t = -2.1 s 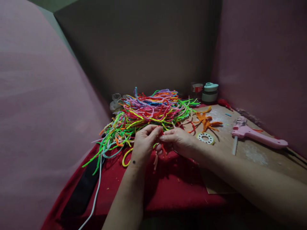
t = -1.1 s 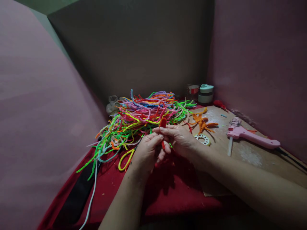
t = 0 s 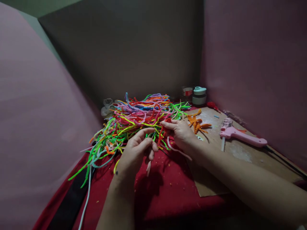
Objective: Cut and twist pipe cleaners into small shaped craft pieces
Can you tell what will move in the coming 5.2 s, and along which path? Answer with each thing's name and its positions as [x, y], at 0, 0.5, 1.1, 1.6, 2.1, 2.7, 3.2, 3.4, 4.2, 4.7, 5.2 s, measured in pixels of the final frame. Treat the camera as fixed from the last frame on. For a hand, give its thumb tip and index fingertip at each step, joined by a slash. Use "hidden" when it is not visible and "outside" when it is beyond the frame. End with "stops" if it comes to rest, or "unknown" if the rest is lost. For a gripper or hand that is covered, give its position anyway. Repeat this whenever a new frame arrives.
red pipe cleaner craft piece: [166, 125] [162, 130] [157, 134] [157, 135] [157, 135] [155, 134] [154, 133] [156, 134] [160, 131] [159, 132] [158, 133]
left hand: [153, 139]/[156, 131] [158, 140]/[162, 138] [154, 141]/[157, 143] [156, 144]/[158, 148] [157, 144]/[160, 145] [160, 141]/[155, 142] [159, 140]/[155, 137] [158, 141]/[156, 132] [160, 141]/[159, 138] [162, 140]/[161, 140] [158, 138]/[160, 141]
right hand: [160, 123]/[164, 124] [158, 128]/[159, 131] [157, 138]/[160, 139] [159, 140]/[157, 143] [159, 142]/[158, 144] [156, 139]/[156, 141] [155, 134]/[159, 134] [156, 132]/[159, 133] [159, 132]/[162, 131] [158, 132]/[161, 132] [158, 126]/[162, 133]

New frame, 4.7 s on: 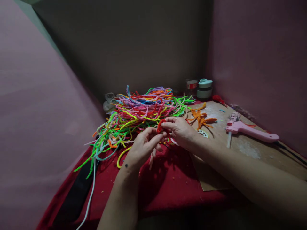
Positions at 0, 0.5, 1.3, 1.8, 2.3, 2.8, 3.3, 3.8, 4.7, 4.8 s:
red pipe cleaner craft piece: [161, 126] [160, 128] [153, 123] [155, 123] [156, 123] [156, 123] [159, 126] [159, 128] stops
left hand: [164, 135]/[163, 135] [160, 132]/[162, 135] [152, 129]/[152, 131] [157, 131]/[155, 134] [158, 131]/[155, 129] [157, 130]/[155, 130] [157, 130]/[157, 135] [156, 135]/[155, 138] [154, 138]/[152, 143] [154, 138]/[152, 144]
right hand: [160, 126]/[163, 126] [160, 120]/[164, 127] [156, 136]/[158, 137] [157, 126]/[159, 127] [157, 129]/[158, 133] [157, 129]/[160, 131] [158, 127]/[158, 127] [158, 130]/[158, 130] stops

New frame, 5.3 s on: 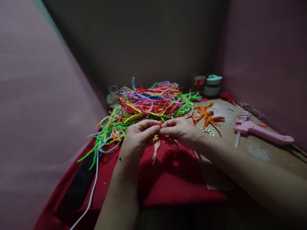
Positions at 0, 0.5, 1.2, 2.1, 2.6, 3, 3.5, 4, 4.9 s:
red pipe cleaner craft piece: [159, 127] [160, 127] [159, 128] [161, 124] [167, 120] [171, 115] [170, 118] [168, 117] [157, 126]
left hand: [160, 128]/[160, 126] [160, 125]/[160, 125] [165, 131]/[162, 132] [162, 124]/[159, 125] [162, 127]/[161, 130] [162, 121]/[160, 124] [174, 129]/[170, 133] [159, 124]/[157, 127] [162, 131]/[162, 128]
right hand: [158, 133]/[162, 135] [158, 130]/[163, 136] [162, 137]/[163, 140] [161, 131]/[166, 133] [160, 124]/[167, 127] [166, 117]/[170, 120] [165, 120]/[168, 122] [164, 120]/[169, 124] [161, 135]/[164, 136]

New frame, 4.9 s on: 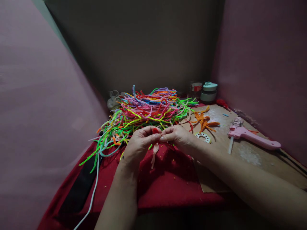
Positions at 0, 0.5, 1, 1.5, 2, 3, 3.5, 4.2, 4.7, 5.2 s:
red pipe cleaner craft piece: [156, 132] [157, 134] [157, 133] [158, 132] [158, 131] [158, 131] [160, 129] [163, 127] [163, 126] [162, 129]
left hand: [161, 136]/[161, 134] [161, 137]/[159, 136] [162, 137]/[161, 135] [162, 135]/[160, 135] [161, 131]/[158, 133] [155, 126]/[156, 131] [162, 132]/[160, 133] [158, 131]/[159, 125] [165, 132]/[162, 134] [164, 132]/[160, 136]
right hand: [160, 141]/[162, 141] [160, 144]/[160, 144] [159, 144]/[162, 142] [160, 140]/[165, 142] [159, 140]/[162, 143] [158, 137]/[163, 142] [161, 136]/[162, 135] [160, 131]/[165, 133] [162, 130]/[164, 130] [162, 124]/[165, 132]

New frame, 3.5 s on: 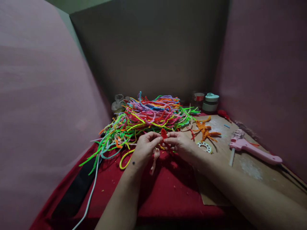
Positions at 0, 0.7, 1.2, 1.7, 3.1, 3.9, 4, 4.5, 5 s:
left hand: [166, 139]/[163, 139] [162, 137]/[162, 131] [168, 138]/[165, 140] [167, 138]/[163, 142] [164, 137]/[164, 135] [163, 135]/[164, 141] [162, 134]/[162, 141] [159, 129]/[160, 132] [166, 136]/[165, 135]
right hand: [164, 142]/[165, 141] [163, 137]/[168, 140] [166, 136]/[167, 136] [166, 130]/[168, 139] [159, 143]/[160, 147] [160, 145]/[163, 150] [160, 145]/[162, 150] [165, 137]/[169, 142] [167, 138]/[168, 140]

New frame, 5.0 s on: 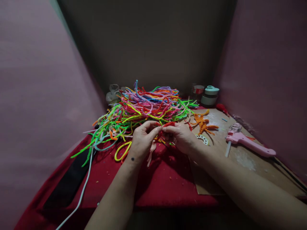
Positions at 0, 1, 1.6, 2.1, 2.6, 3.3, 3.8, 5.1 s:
red pipe cleaner craft piece: [166, 126] [167, 126] [166, 123] [166, 124] [163, 126] [158, 128] [157, 128] [159, 131]
left hand: [163, 128]/[162, 127] [163, 130]/[158, 134] [166, 131]/[162, 129] [164, 130]/[161, 130] [163, 130]/[162, 126] [161, 132]/[162, 129] [161, 131]/[159, 132] [159, 127]/[157, 130]
right hand: [164, 130]/[165, 132] [162, 127]/[166, 131] [163, 125]/[166, 129] [162, 127]/[164, 130] [160, 134]/[161, 135] [159, 138]/[163, 140] [159, 137]/[164, 141] [158, 138]/[164, 144]

